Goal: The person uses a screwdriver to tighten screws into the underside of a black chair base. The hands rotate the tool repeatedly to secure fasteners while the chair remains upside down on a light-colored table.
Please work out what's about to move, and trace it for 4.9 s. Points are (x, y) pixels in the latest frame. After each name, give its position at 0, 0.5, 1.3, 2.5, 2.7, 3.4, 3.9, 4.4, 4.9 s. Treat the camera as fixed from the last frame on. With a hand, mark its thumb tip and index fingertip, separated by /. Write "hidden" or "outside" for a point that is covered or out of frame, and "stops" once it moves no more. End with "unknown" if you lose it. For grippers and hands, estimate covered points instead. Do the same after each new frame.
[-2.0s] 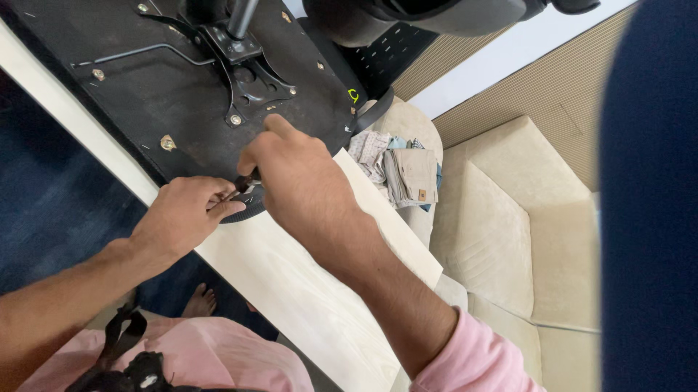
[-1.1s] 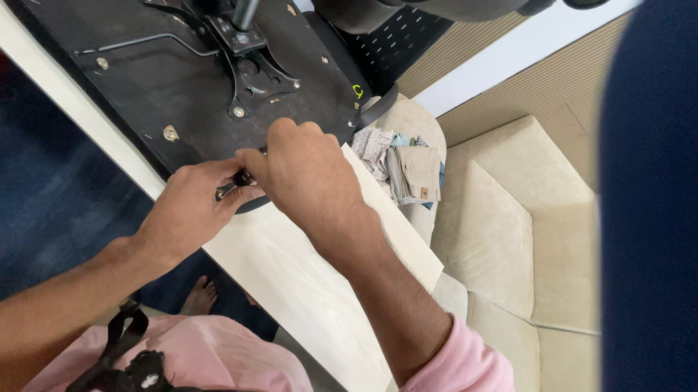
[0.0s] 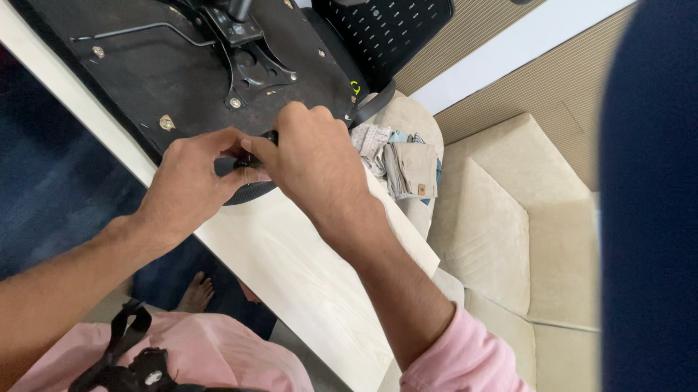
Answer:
black-handled screwdriver: (255, 150) (254, 155) (256, 159) (264, 158) (263, 153) (269, 155) (274, 153) stops
left hand: (265, 177)/(253, 158) (261, 178)/(261, 157) (275, 185)/(251, 156) (274, 183)/(265, 141) (275, 183)/(254, 148) (276, 183)/(266, 151) (277, 181)/(266, 148) (281, 170)/(261, 128) (273, 176)/(269, 129)
right hand: (248, 143)/(282, 160) (256, 161)/(270, 148) (242, 142)/(281, 137) (277, 157)/(253, 140) (259, 148)/(276, 128) (282, 160)/(253, 129) (282, 158)/(251, 133) (253, 165)/(257, 129) (254, 152)/(265, 119)

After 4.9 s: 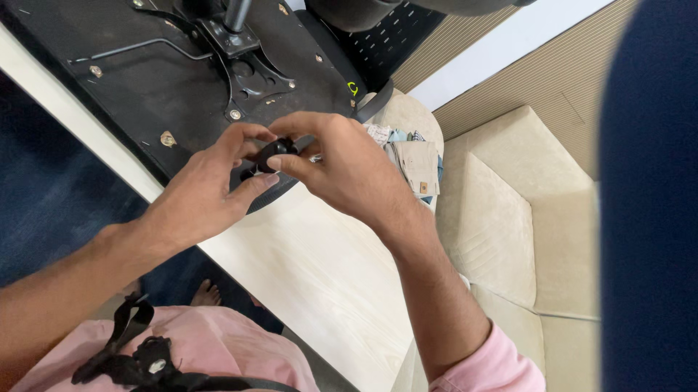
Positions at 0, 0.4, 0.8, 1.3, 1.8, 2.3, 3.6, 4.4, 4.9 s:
black-handled screwdriver: (273, 154) (271, 157) (268, 164) (278, 162) (282, 165) (260, 168) (255, 174) (264, 181) (260, 189)
left hand: (274, 181)/(268, 136) (273, 186)/(254, 153) (282, 185)/(260, 152) (289, 185)/(278, 157) (288, 181)/(287, 158) (276, 190)/(259, 179) (262, 193)/(256, 183) (263, 194)/(255, 190) (280, 202)/(271, 180)
right hand: (254, 159)/(263, 126) (260, 156)/(276, 119) (273, 154)/(305, 162) (297, 161)/(307, 150) (291, 156)/(320, 168) (270, 169)/(295, 160) (245, 174)/(282, 171) (271, 194)/(282, 171) (269, 187)/(302, 205)

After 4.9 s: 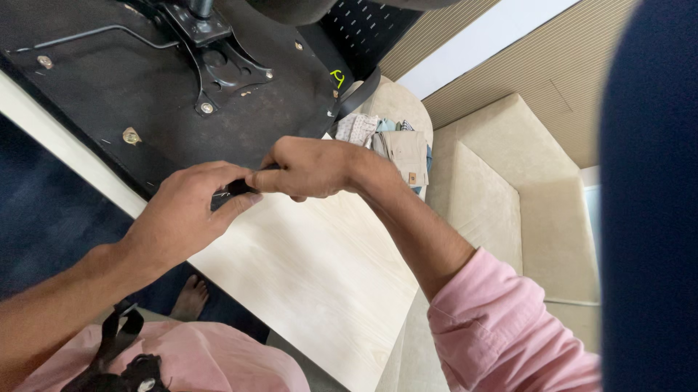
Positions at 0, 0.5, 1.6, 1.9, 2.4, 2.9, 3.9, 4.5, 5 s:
black-handled screwdriver: (241, 186) (248, 179) (232, 173) (239, 144) (238, 167) (233, 166) (235, 174) (241, 170) (233, 183)
left hand: (262, 199)/(253, 177) (255, 190)/(255, 182) (251, 182)/(239, 175) (236, 166)/(228, 175) (242, 177)/(239, 171) (244, 187)/(234, 173) (253, 188)/(240, 176) (247, 195)/(230, 187) (224, 200)/(214, 206)
right hand: (250, 183)/(286, 201) (232, 163)/(259, 146) (228, 145)/(262, 182) (214, 156)/(239, 126) (227, 142)/(273, 166) (242, 161)/(229, 154) (226, 157)/(252, 160) (221, 179)/(238, 161) (237, 188)/(246, 178)

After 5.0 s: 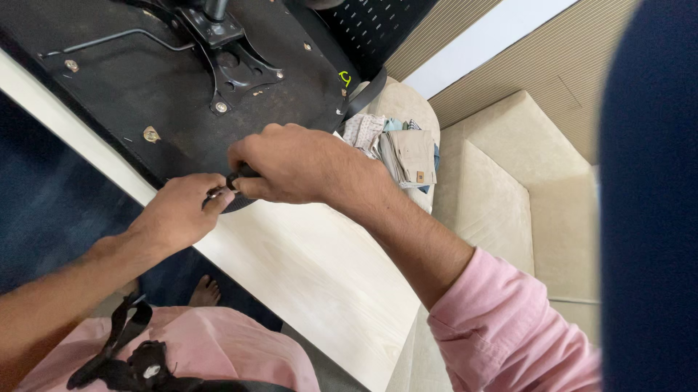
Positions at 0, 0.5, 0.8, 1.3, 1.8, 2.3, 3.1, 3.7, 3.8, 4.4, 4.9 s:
black-handled screwdriver: (238, 180) (236, 181) (234, 183) (232, 178) (229, 172) (228, 177) (224, 160) (230, 153) (233, 146) stops
left hand: (229, 197)/(219, 204) (228, 198)/(214, 203) (229, 194)/(211, 203) (223, 196)/(208, 203) (224, 192)/(210, 201) (221, 191)/(212, 198) (236, 185)/(233, 173) (241, 177)/(231, 159) (241, 182)/(220, 168) (251, 186)/(232, 159) (250, 181)/(242, 149)
right hand: (242, 185)/(251, 174) (244, 149)/(270, 186) (236, 201)/(219, 171) (223, 180)/(246, 183) (235, 152)/(254, 175) (236, 165)/(258, 177) (205, 181)/(219, 149) (220, 173)/(204, 141) (212, 161)/(234, 122) (231, 166)/(225, 143) (211, 162)/(199, 122)

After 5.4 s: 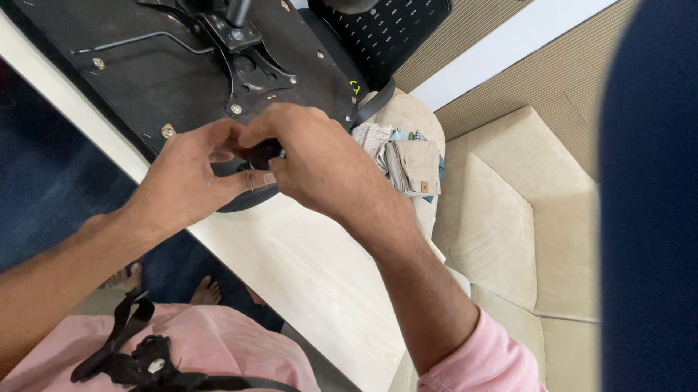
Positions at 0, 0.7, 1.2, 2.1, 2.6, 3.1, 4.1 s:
black-handled screwdriver: (262, 155) (262, 155) (257, 156) (270, 147) (264, 156) (252, 173) (243, 183)
left hand: (270, 185)/(255, 155) (279, 181)/(256, 143) (273, 178)/(250, 160) (267, 178)/(256, 158) (269, 180)/(253, 178) (254, 190)/(238, 187) (231, 193)/(223, 192)
right hand: (268, 155)/(238, 133) (268, 150)/(301, 159) (260, 145)/(290, 154) (265, 158)/(270, 116) (271, 154)/(283, 142) (259, 170)/(261, 170) (252, 194)/(248, 174)

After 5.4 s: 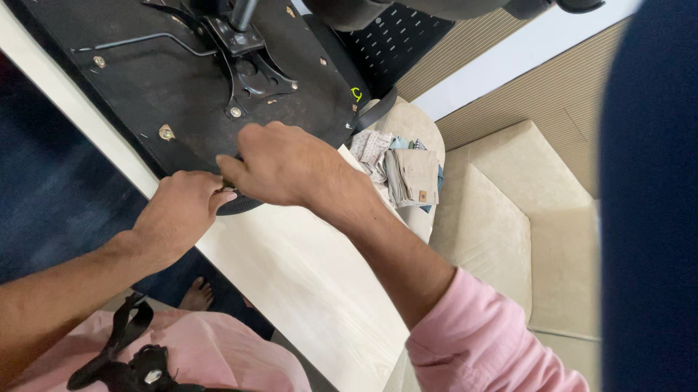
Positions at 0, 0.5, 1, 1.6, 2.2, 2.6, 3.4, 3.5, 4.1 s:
black-handled screwdriver: (232, 183) (247, 169) (251, 156) (247, 164) (262, 146) (269, 156) stops
left hand: (235, 195)/(218, 200) (233, 192)/(220, 202) (236, 191)/(222, 202) (238, 194)/(228, 194) (267, 180)/(254, 155) (275, 181)/(272, 155) (274, 185)/(267, 158) (273, 190)/(259, 159) (270, 191)/(259, 161)
right hand: (226, 159)/(261, 170) (229, 144)/(287, 173) (234, 127)/(294, 169) (240, 150)/(280, 165) (259, 153)/(270, 129) (248, 151)/(264, 130) (257, 161)/(236, 135) (247, 151)/(263, 119) (251, 164)/(239, 138)

